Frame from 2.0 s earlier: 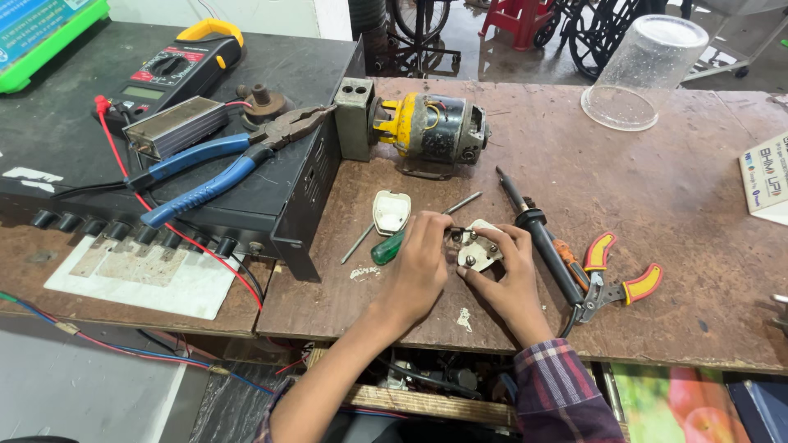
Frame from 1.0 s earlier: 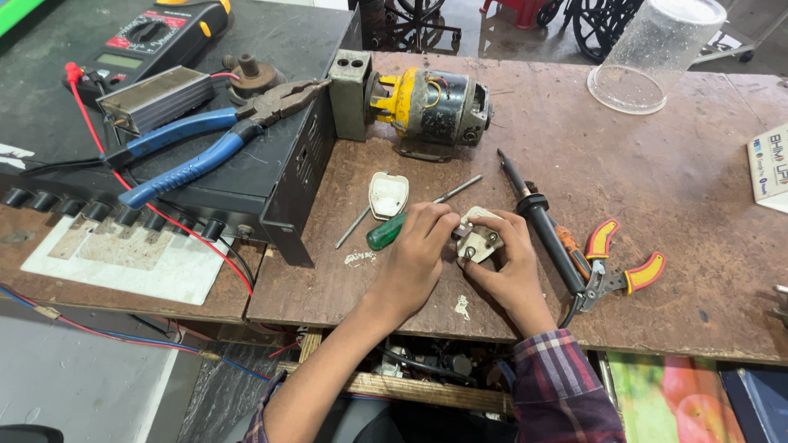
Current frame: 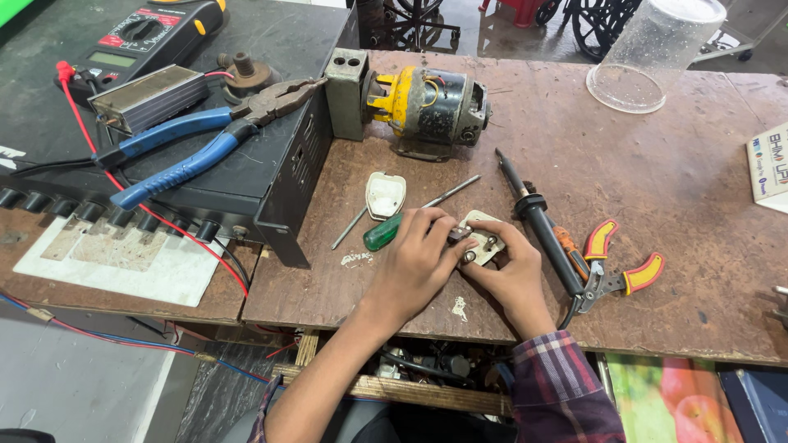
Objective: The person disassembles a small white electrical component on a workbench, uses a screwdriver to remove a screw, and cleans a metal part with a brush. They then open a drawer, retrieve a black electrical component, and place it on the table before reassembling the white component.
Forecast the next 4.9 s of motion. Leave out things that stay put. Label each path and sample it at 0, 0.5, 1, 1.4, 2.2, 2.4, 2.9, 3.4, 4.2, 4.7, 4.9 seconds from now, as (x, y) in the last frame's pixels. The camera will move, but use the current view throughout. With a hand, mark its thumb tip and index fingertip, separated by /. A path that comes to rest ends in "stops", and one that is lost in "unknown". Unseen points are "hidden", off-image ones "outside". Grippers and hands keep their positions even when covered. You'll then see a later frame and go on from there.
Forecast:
dark plate with metal contacts: (457, 234) (445, 239) (445, 240) (446, 240) (453, 234) (455, 233) (460, 229) (466, 233) (431, 212) (403, 171) (412, 186)
left hand: (468, 246)/(453, 224) (460, 241)/(442, 230) (460, 241)/(441, 234) (462, 235)/(437, 236) (473, 234)/(448, 233) (476, 235)/(448, 239) (481, 226)/(455, 226) (458, 224)/(457, 202) (422, 205)/(413, 188) (398, 175)/(389, 149) (405, 177)/(400, 155)
right hand: (464, 261)/(472, 224) (463, 269)/(469, 231) (466, 268)/(472, 231) (466, 269)/(473, 234) (470, 263)/(484, 236) (471, 263)/(485, 236) (472, 254)/(491, 234) (474, 254)/(507, 204) (468, 249)/(496, 214) (466, 251)/(506, 202) (466, 250)/(502, 204)

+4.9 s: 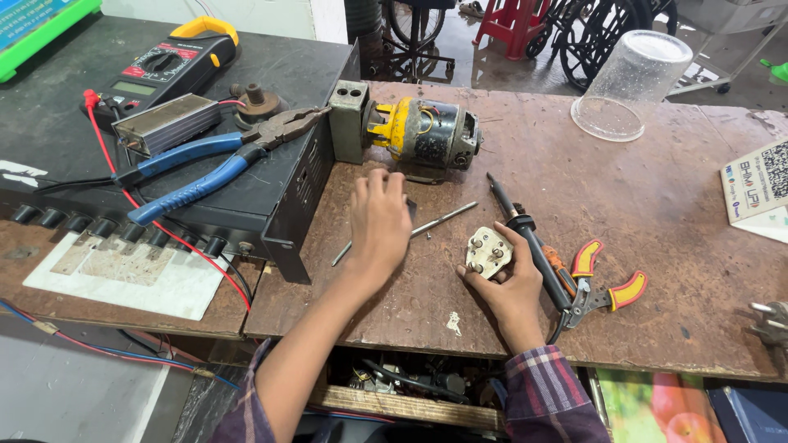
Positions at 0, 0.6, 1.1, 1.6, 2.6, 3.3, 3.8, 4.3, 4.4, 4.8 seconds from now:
left hand: (402, 199)/(397, 178) (456, 262)/(471, 242) (451, 262)/(466, 234) (455, 264)/(470, 244) (468, 261)/(464, 241) (452, 269)/(468, 240) (463, 259)/(466, 245) (464, 255)/(461, 240) (458, 264)/(468, 243) (456, 263)/(469, 241)

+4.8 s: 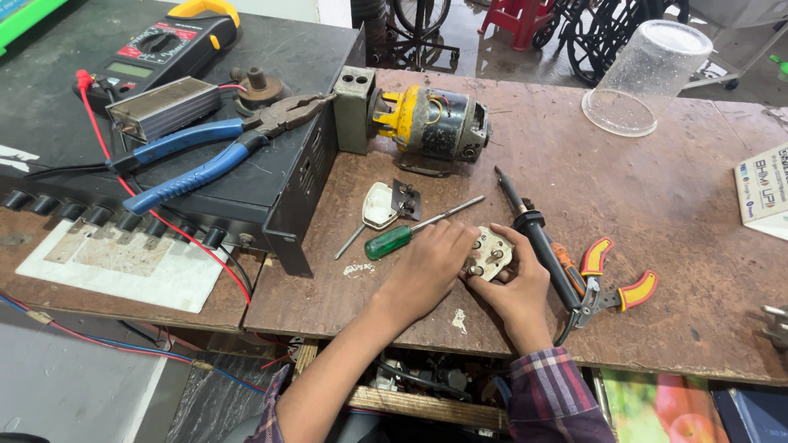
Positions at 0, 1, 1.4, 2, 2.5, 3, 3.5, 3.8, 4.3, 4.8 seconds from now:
small metal plug pin: (475, 245) (473, 245) (472, 246) (473, 249) (472, 249) (470, 249) (468, 251) (465, 241) (456, 226) (465, 223)
left hand: (460, 257)/(474, 236) (467, 256)/(473, 234) (469, 253)/(470, 238) (475, 253)/(467, 243) (473, 259)/(475, 245) (468, 250)/(465, 241) (456, 257)/(465, 237) (455, 252)/(462, 235) (466, 229)/(458, 226) (474, 230)/(468, 225)
right hand: (467, 274)/(492, 227) (465, 274)/(489, 227) (465, 273)/(488, 228) (464, 278)/(488, 233) (467, 276)/(491, 233) (464, 274)/(490, 232) (467, 270)/(496, 225) (470, 272)/(495, 223) (465, 278)/(486, 223) (513, 237)/(493, 217)

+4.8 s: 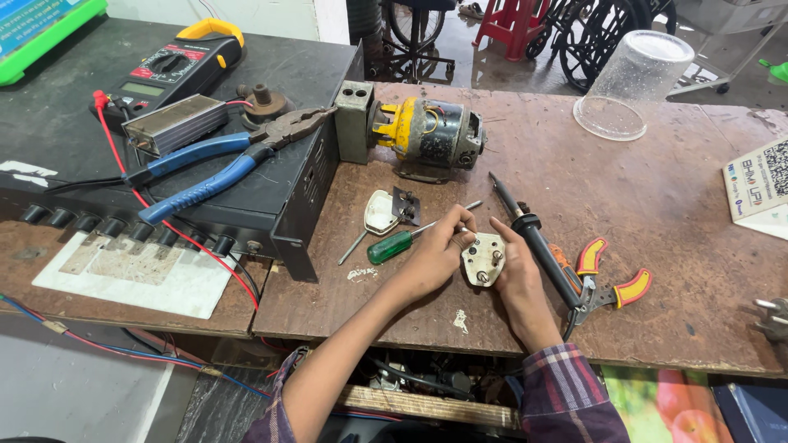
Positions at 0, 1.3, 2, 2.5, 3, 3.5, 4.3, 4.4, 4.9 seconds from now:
white three-pin plug base: (484, 258) (490, 226) (483, 225) stops
small metal plug pin: (464, 229) (487, 251) (471, 249) (472, 258) (476, 263) stops
left hand: (473, 235)/(468, 230) (473, 214)/(481, 192) (453, 256)/(465, 245) (471, 254)/(472, 250) (571, 295)/(570, 273) (590, 302)/(587, 265) (601, 288)/(604, 282) (600, 287)/(605, 280) (577, 283)/(589, 271)
right hand: (512, 241)/(491, 222) (493, 255)/(498, 251) (474, 266)/(484, 251) (474, 268)/(480, 259) (477, 271)/(486, 262) (475, 268)/(487, 261) (474, 265)/(475, 253) (470, 266)/(477, 253) (470, 263)/(483, 256)

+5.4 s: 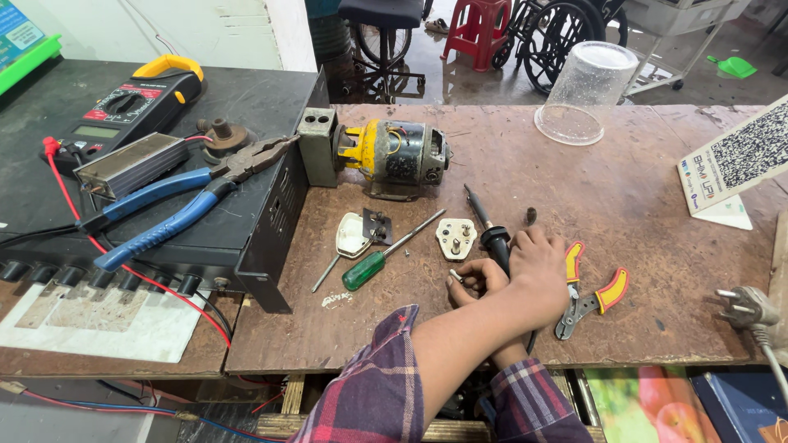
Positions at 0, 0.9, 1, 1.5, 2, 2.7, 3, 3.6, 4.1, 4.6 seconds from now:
orange-handled brush with dark head: (531, 226) (629, 230) (631, 231) (432, 254) (433, 274) (428, 282) (422, 275) (413, 273) (414, 272) (410, 283)
left hand: (549, 284)/(543, 240) (608, 278)/(615, 227) (613, 285)/(613, 231) (426, 295)/(422, 247) (402, 319)/(424, 265) (409, 321)/(443, 265) (399, 313)/(416, 267) (396, 311)/(406, 271) (395, 309)/(406, 272) (402, 315)/(407, 277)

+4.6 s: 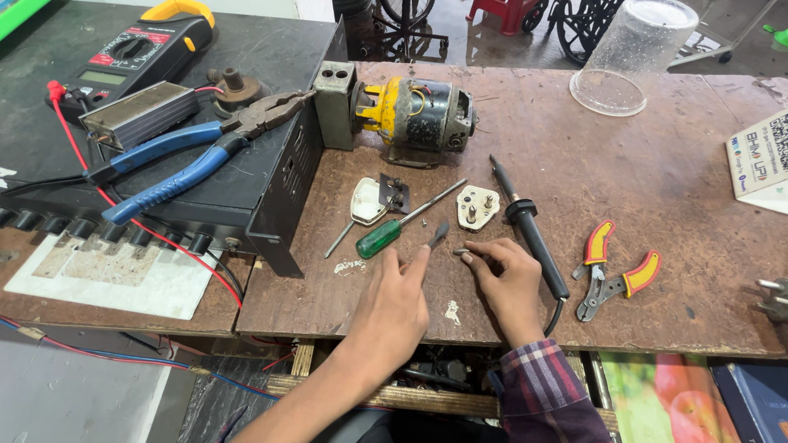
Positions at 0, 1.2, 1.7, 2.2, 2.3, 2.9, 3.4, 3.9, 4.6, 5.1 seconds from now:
orange-handled brush with dark head: (424, 255) (436, 277) (424, 265) (426, 265) (435, 272) (431, 270) (429, 271) stops
left hand: (413, 286)/(421, 248) (437, 303)/(441, 257) (424, 291)/(432, 252) (426, 288)/(435, 248) (431, 293)/(443, 261) (430, 294)/(442, 258) (428, 298)/(439, 259) (426, 300)/(436, 260) (426, 305)/(435, 264) (423, 298)/(431, 259)
right hand: (466, 256)/(470, 244) (467, 260)/(480, 244) (465, 260)/(478, 242) (467, 260)/(487, 227) (467, 259)/(485, 223) (467, 260)/(475, 230) (466, 258)/(475, 230) (461, 262)/(472, 235) stops

